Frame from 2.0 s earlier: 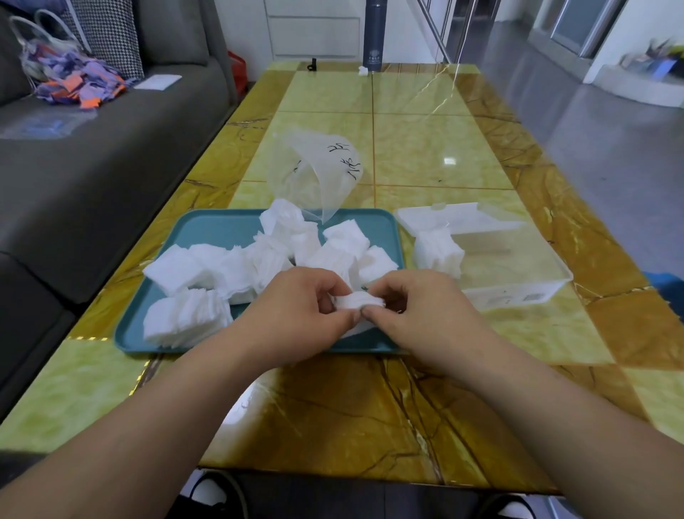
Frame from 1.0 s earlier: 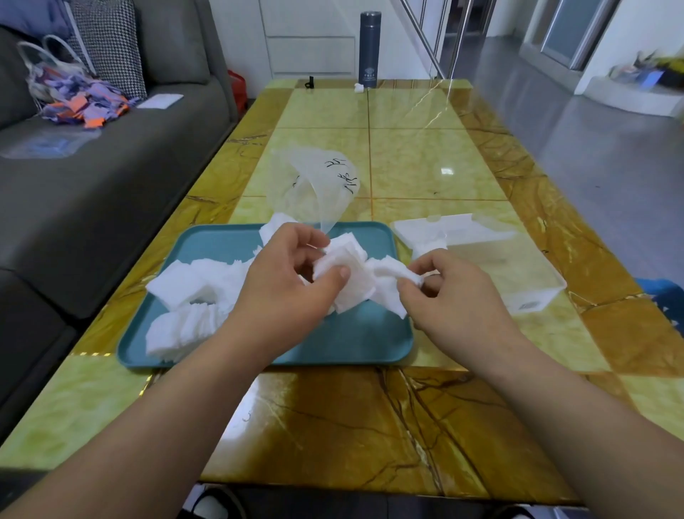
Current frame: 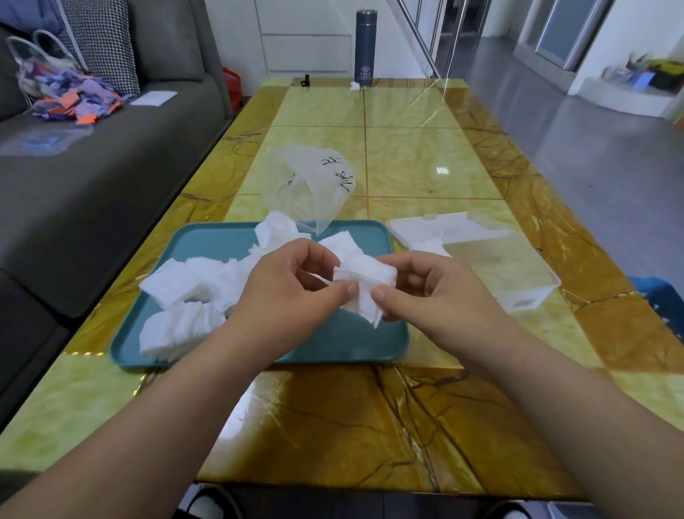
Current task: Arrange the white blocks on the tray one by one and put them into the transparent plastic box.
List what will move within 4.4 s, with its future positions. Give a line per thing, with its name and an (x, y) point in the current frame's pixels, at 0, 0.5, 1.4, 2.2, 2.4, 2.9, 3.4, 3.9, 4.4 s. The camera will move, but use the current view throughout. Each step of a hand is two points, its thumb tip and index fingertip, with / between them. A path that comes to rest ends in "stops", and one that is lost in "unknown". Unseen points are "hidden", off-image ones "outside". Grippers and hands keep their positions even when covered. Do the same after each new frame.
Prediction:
stack of white cotton pads: (364, 285) (367, 288) (362, 316) (353, 316) (351, 315) (411, 272) (491, 254) (461, 259) (467, 261)
left hand: (350, 285)/(340, 273) (339, 289)/(327, 285) (364, 329)/(357, 308) (357, 326)/(352, 315) (352, 320)/(348, 316) (402, 274)/(399, 272) (441, 280)/(430, 241) (444, 282)/(431, 247) (442, 278)/(427, 249)
right hand: (376, 293)/(373, 264) (394, 283)/(385, 266) (384, 324)/(360, 301) (374, 331)/(360, 275) (370, 337)/(361, 275) (412, 278)/(411, 271) (490, 242)/(500, 253) (466, 274)/(489, 272) (495, 281)/(492, 274)

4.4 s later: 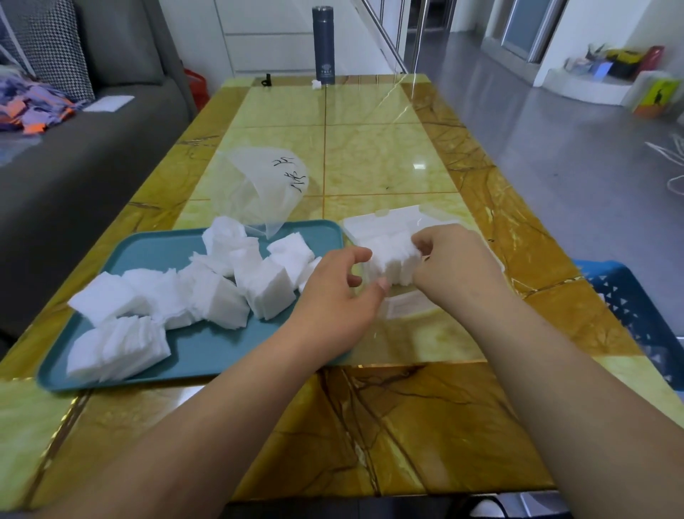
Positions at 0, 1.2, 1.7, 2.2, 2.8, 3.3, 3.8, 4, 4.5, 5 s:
stack of white cotton pads: (404, 257) (383, 250) stops
stack of white cotton pads: (309, 273) (303, 292) (323, 308) (308, 297) (307, 290) (306, 274) (304, 291) (302, 291) (298, 292) (309, 278)
left hand: (383, 275)/(370, 246) (275, 276)/(287, 268) (298, 297)/(312, 273) (294, 308)/(296, 297) (277, 289)/(287, 291) (254, 260)/(267, 258) (278, 279)/(287, 278) (276, 278)/(283, 278) (277, 275)/(283, 277) (302, 313)/(302, 265)
right hand: (436, 275)/(432, 269) (309, 305)/(307, 297) (310, 310)/(317, 297) (310, 301)/(314, 262) (317, 300)/(306, 271) (325, 288)/(314, 275) (313, 286)/(297, 279) (315, 288)/(294, 282) (301, 291)/(288, 290) (317, 270)/(317, 253)

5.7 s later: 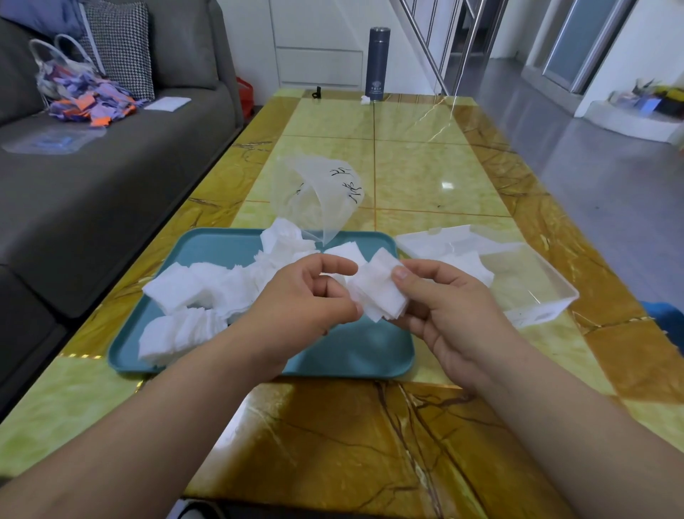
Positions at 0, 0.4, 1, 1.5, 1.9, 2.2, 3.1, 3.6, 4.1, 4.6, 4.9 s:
stack of white cotton pads: (382, 285) (383, 283) (372, 275) (371, 277) (374, 293) (378, 298) (376, 302) (375, 301) (384, 293) stops
left hand: (357, 311)/(357, 274) (355, 291)/(356, 297) (360, 271)/(361, 276) (361, 275)/(358, 281) (342, 272)/(354, 288) (355, 289)/(366, 292) (358, 284)/(362, 288) (363, 294)/(352, 278) (377, 318)/(377, 312) (375, 302)/(377, 297) (383, 310)/(386, 307)
right hand: (396, 274)/(392, 270) (400, 272)/(398, 269) (386, 283)/(379, 265) (388, 261)/(374, 259) (384, 295)/(380, 280) (389, 299)/(381, 288) (391, 292)/(372, 278) (391, 285)/(375, 281) (405, 281)/(387, 279) (398, 282)/(381, 280) (400, 283)/(380, 281)

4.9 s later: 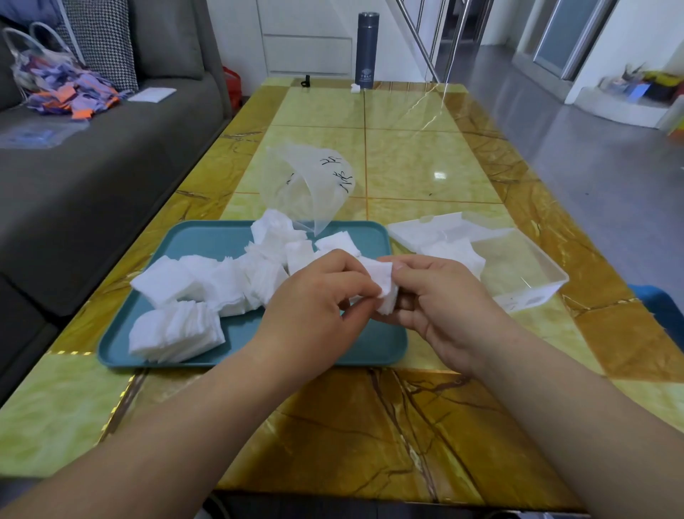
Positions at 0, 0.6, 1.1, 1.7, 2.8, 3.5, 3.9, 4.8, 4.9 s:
stack of white cotton pads: (379, 282) (388, 287) (394, 284) (394, 279) (368, 278) (362, 287) (368, 292) (375, 282) (400, 272)
left hand: (376, 297)/(379, 294) (373, 298)/(380, 302) (385, 307)/(391, 310) (336, 283)/(328, 290) (347, 269)/(353, 262) (350, 279)/(340, 285) (361, 294)/(355, 281) (369, 286)/(378, 286) (388, 275)/(395, 267)
right hand: (393, 271)/(372, 269) (398, 287)/(375, 277) (396, 261)/(376, 272) (407, 265)/(396, 260) (395, 274)/(375, 264) (376, 276)/(356, 268) (377, 300)/(363, 278) (384, 288)/(384, 275) (408, 271)/(409, 269)

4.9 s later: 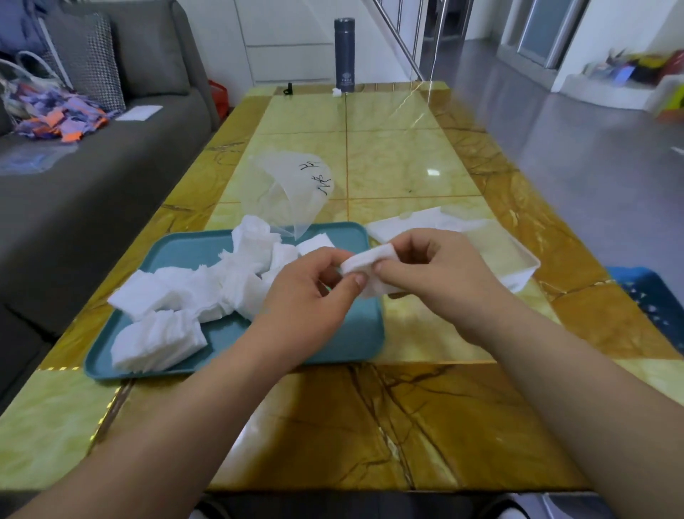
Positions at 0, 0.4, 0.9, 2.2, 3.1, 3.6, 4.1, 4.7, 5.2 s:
stack of white cotton pads: (370, 269) (476, 238) (467, 263) (457, 272) stops
stack of white cotton pads: (254, 295) (254, 295) (254, 295) (288, 300) (289, 305) (297, 315) (295, 314) (294, 305) (290, 296)
left hand: (360, 272)/(366, 264) (423, 277)/(400, 227) (423, 299)/(419, 259) (296, 286)/(301, 273) (291, 299)/(288, 292) (307, 324)/(299, 319) (290, 324)/(297, 313) (287, 311)/(302, 306) (272, 297)/(280, 304)
right hand: (378, 266)/(379, 265) (478, 233)/(483, 242) (459, 250)/(472, 249) (318, 283)/(308, 275) (303, 304)/(309, 286) (325, 315)/(320, 308) (324, 299)/(324, 292) (321, 292)/(319, 296) (332, 281)/(331, 292)

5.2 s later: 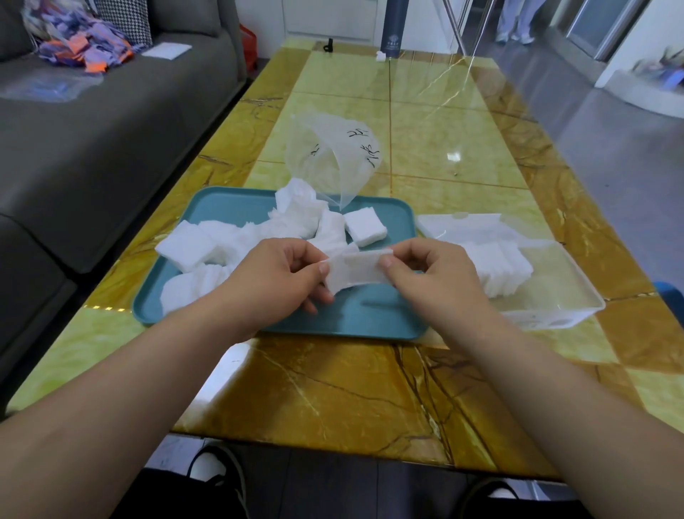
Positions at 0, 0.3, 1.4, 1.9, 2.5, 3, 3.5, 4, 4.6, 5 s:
stack of white cotton pads: (357, 269) (362, 281) (379, 277) (385, 276) (380, 274) (362, 285) (372, 289) (377, 283) (369, 290) (386, 269)
left hand: (323, 266)/(330, 274) (338, 276)/(349, 282) (340, 268)/(335, 249) (339, 278)/(336, 254) (319, 286)/(333, 273) (345, 288)/(351, 269) (361, 298)/(355, 292) (370, 301)/(366, 284) (365, 291)/(363, 288) (328, 266)/(330, 244)
right hand: (386, 258)/(384, 269) (376, 273)/(375, 277) (382, 275)/(382, 266) (384, 268)/(384, 268) (378, 265)/(379, 262) (376, 261)/(354, 258) (394, 297)/(362, 280) (395, 293)/(388, 250) (381, 311)/(379, 249) (390, 277)/(394, 268)

